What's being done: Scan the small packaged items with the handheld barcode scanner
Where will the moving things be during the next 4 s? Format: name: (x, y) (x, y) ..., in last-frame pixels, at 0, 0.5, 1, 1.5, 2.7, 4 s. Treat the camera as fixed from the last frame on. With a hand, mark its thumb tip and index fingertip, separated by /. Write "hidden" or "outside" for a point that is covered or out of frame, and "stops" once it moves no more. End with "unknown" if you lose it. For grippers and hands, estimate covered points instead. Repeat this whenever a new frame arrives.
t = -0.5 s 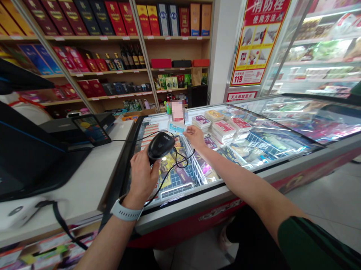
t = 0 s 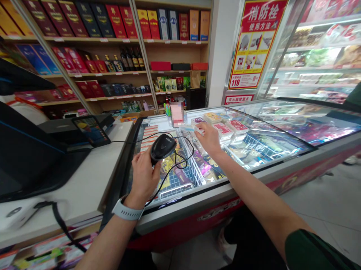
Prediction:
black handheld barcode scanner: (162, 147) (163, 147) (167, 147) (208, 157) (233, 136) (177, 140)
blue-label small clear pack: (190, 128) (199, 136) (208, 145) hidden (209, 142) (152, 132)
left hand: (160, 160)/(157, 146) (160, 161)/(156, 147) (164, 160)/(159, 143) (195, 188)/(187, 159) (208, 152)/(206, 149) (149, 143)/(148, 141)
right hand: (198, 133)/(196, 130) (213, 149)/(210, 149) (176, 175)/(174, 160) (210, 154)/(203, 152) (231, 149)/(231, 151) (181, 148)/(181, 144)

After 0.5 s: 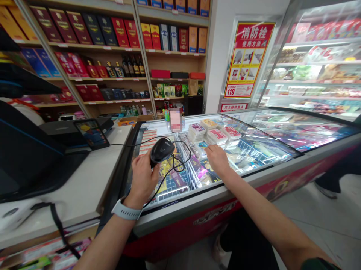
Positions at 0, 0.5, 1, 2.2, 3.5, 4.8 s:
black handheld barcode scanner: (162, 150) (166, 150) (204, 159) (226, 140) (175, 144) (176, 152)
blue-label small clear pack: (195, 140) (204, 148) hidden (205, 146) (152, 136) (155, 137)
left hand: (158, 163)/(155, 150) (163, 162)/(158, 146) (191, 187)/(185, 161) (204, 156)/(202, 153) (148, 146)/(146, 144) (151, 146)/(149, 145)
right hand: (209, 153)/(206, 153) (174, 175)/(172, 162) (205, 156)/(199, 155) (224, 152)/(224, 154) (178, 152)/(179, 148) (181, 159)/(184, 158)

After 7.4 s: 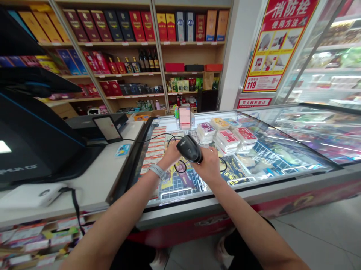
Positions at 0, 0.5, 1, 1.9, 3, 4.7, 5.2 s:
black handheld barcode scanner: (190, 149) (189, 153) (189, 153) (189, 153) (190, 153) hidden (196, 153)
purple-label small clear pack: hidden (168, 140) (168, 141) (167, 141) (124, 145) (122, 149) (122, 149)
purple-label small clear pack: (206, 128) (206, 128) (206, 128) (206, 128) (206, 128) hidden (163, 140)

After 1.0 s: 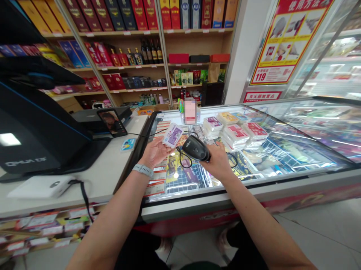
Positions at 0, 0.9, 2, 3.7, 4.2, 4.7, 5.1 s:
purple-label small clear pack: (173, 136) (172, 136) (128, 139) (127, 143) stops
purple-label small clear pack: (213, 122) (213, 122) (213, 122) hidden (170, 135) (173, 135) (174, 135)
left hand: (164, 137)/(171, 135) (162, 138)/(171, 135) (135, 144)/(126, 140) (200, 126)/(200, 118) (170, 139)/(168, 138) (174, 142)/(171, 138) (175, 143)/(172, 138)

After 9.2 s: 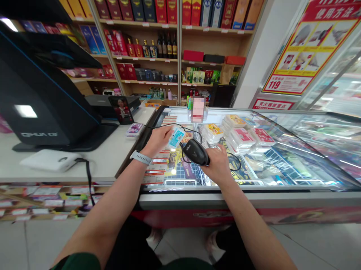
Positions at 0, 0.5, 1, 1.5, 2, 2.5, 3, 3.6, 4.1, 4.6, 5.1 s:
blue-label small clear pack: (177, 137) (178, 139) (155, 126) (135, 127) (135, 127) (135, 127) (135, 127) (135, 127) (135, 127) (135, 127) hidden
yellow-label small clear pack: (214, 130) (214, 130) (214, 130) (214, 130) (214, 130) (214, 131) (199, 136) (178, 142) (177, 142) (154, 132) (136, 123)
left hand: (173, 132)/(176, 131) (174, 133)/(176, 132) (152, 120)/(151, 119) (132, 122)/(130, 124) (187, 130)/(187, 119) (209, 138)/(215, 132) unknown

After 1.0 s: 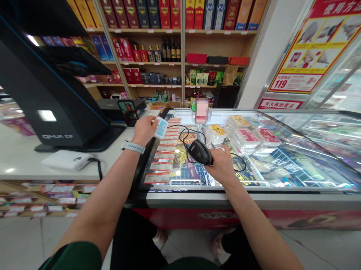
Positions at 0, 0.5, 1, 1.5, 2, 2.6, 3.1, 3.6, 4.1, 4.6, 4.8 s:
blue-label small clear pack: (161, 127) (142, 129) (142, 129) (142, 129) (142, 129) (142, 129) (142, 129) (142, 129) hidden hidden hidden
yellow-label small clear pack: (218, 130) (218, 130) (218, 130) (218, 132) (203, 137) (182, 143) (182, 143) (160, 133) (142, 125) stops
left hand: (158, 122)/(157, 121) (139, 124)/(137, 126) (191, 131)/(191, 120) (213, 138)/(219, 132) unknown

